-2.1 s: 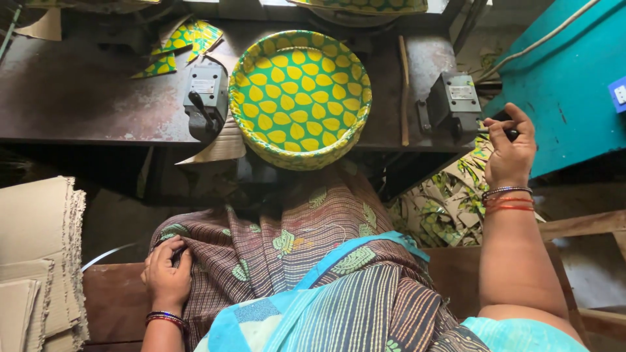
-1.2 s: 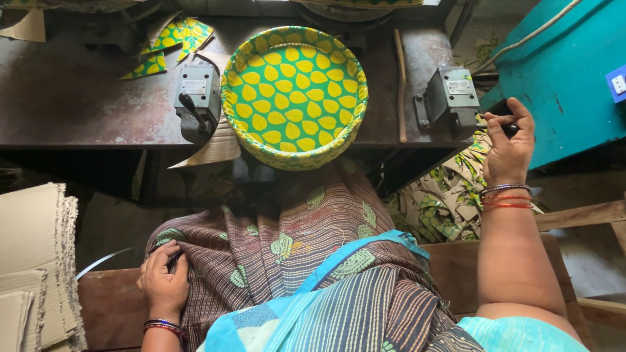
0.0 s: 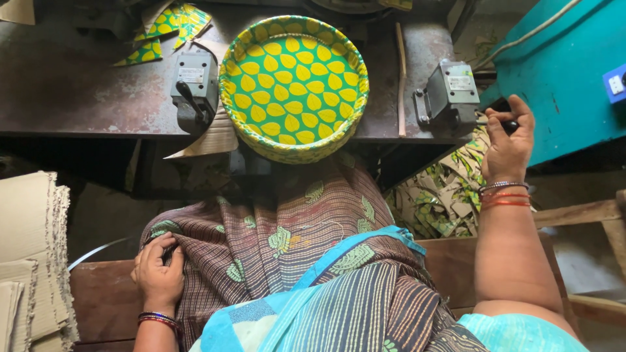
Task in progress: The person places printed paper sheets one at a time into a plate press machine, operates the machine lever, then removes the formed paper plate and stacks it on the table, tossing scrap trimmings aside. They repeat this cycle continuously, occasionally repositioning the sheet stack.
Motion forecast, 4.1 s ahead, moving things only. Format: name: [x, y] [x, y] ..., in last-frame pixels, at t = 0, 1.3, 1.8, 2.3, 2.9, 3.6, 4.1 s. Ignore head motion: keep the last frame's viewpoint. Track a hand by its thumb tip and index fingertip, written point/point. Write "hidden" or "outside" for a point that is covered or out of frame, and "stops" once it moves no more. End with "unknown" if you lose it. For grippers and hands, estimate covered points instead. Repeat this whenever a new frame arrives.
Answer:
stack of green and yellow printed sheets: hidden hidden outside [39, 112] [31, 134] [35, 147] [35, 147]
green and yellow printed sheet: hidden hidden hidden hidden [72, 128] [43, 156] outside

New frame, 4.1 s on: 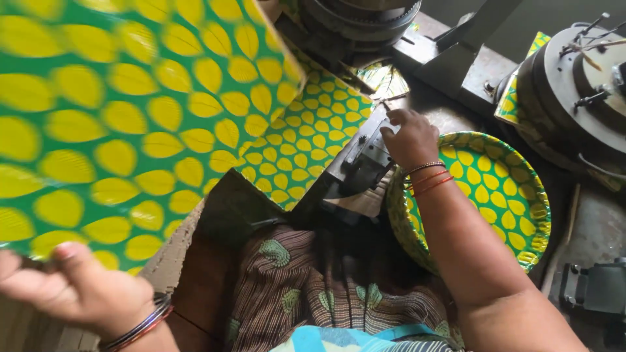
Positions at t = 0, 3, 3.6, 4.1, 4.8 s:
green and yellow printed sheet: [122, 122] [204, 101] outside outside outside
left hand: [66, 241]/[22, 242] [186, 197]/[175, 172] unknown
right hand: [384, 128]/[389, 117] [358, 92]/[348, 88] [402, 35]/[400, 30] [399, 28]/[399, 23] [379, 127]/[366, 131]

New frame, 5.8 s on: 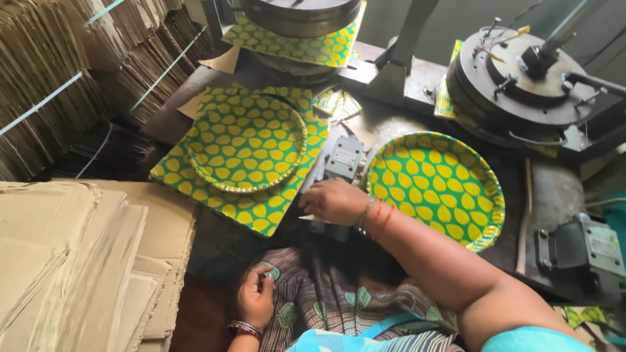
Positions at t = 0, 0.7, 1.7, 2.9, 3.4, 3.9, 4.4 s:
black-handled valve lever: [311, 203] [309, 206] [308, 202] [317, 182] [317, 182] [319, 217] [320, 215]
right hand: [309, 213]/[304, 207] [310, 214]/[304, 207] [307, 214]/[304, 204] [339, 143]/[338, 139] [322, 170]/[320, 164] [305, 236]/[305, 218] [314, 230]/[311, 214]

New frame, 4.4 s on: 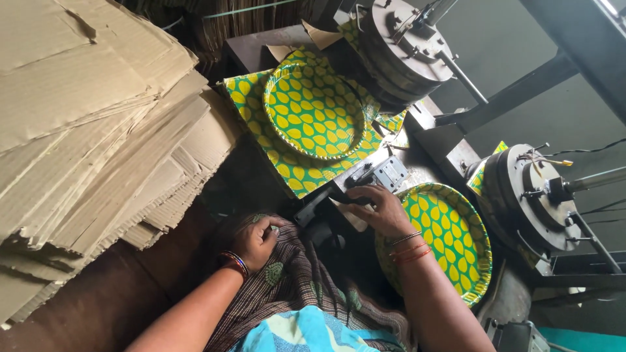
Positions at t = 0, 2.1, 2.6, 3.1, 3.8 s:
green and yellow paper plate: [314, 110] [330, 108] [443, 267] [433, 239] [422, 238]
black-handled valve lever: [354, 200] [384, 189] stops
left hand: [277, 231]/[281, 223] [341, 160]/[350, 154] [446, 311]/[460, 314] [433, 309]/[453, 291] [237, 245]/[247, 219]

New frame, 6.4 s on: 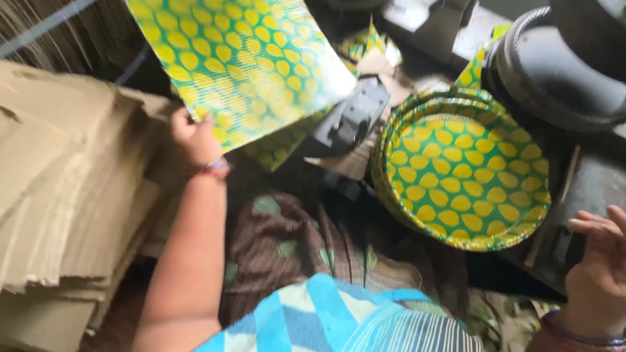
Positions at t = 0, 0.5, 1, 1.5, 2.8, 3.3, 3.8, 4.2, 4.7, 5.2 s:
green and yellow printed sheet: [240, 59] [317, 94] [435, 147] [525, 151] [566, 64] [598, 60] stops
black-handled valve lever: outside outside outside outside outside outside outside outside [624, 277] outside
right hand: [604, 248]/[598, 233] [572, 204]/outside [533, 221]/[538, 200] [602, 205]/[610, 192] [613, 120]/outside outside outside outside outside outside

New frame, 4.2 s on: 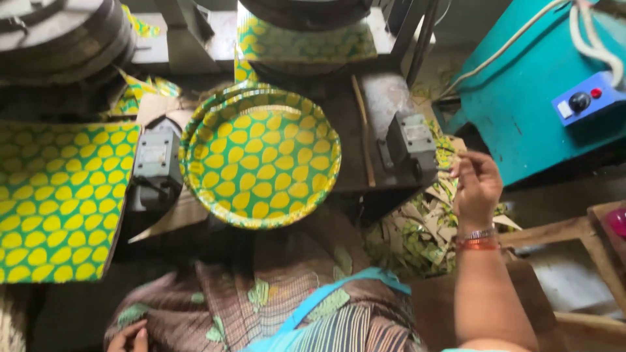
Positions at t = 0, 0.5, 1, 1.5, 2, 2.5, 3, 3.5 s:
black-handled valve lever: [464, 172] [458, 175] [461, 173] [461, 173] [459, 174] [462, 175] [473, 166] [486, 154]
left hand: [143, 326]/[145, 324] [137, 324]/[137, 321] [141, 325]/[140, 319] [140, 325]/[140, 317] [141, 325]/[142, 317] [144, 320]/[145, 314] [152, 325]/[152, 317] [162, 328]/[162, 322]
right hand: [465, 160]/[464, 156] [461, 165]/[462, 161] [462, 163]/[464, 157] [460, 163]/[464, 157] [459, 163]/[462, 157] [467, 157]/[470, 152] [462, 119]/[469, 112] [387, 171]/[398, 157]

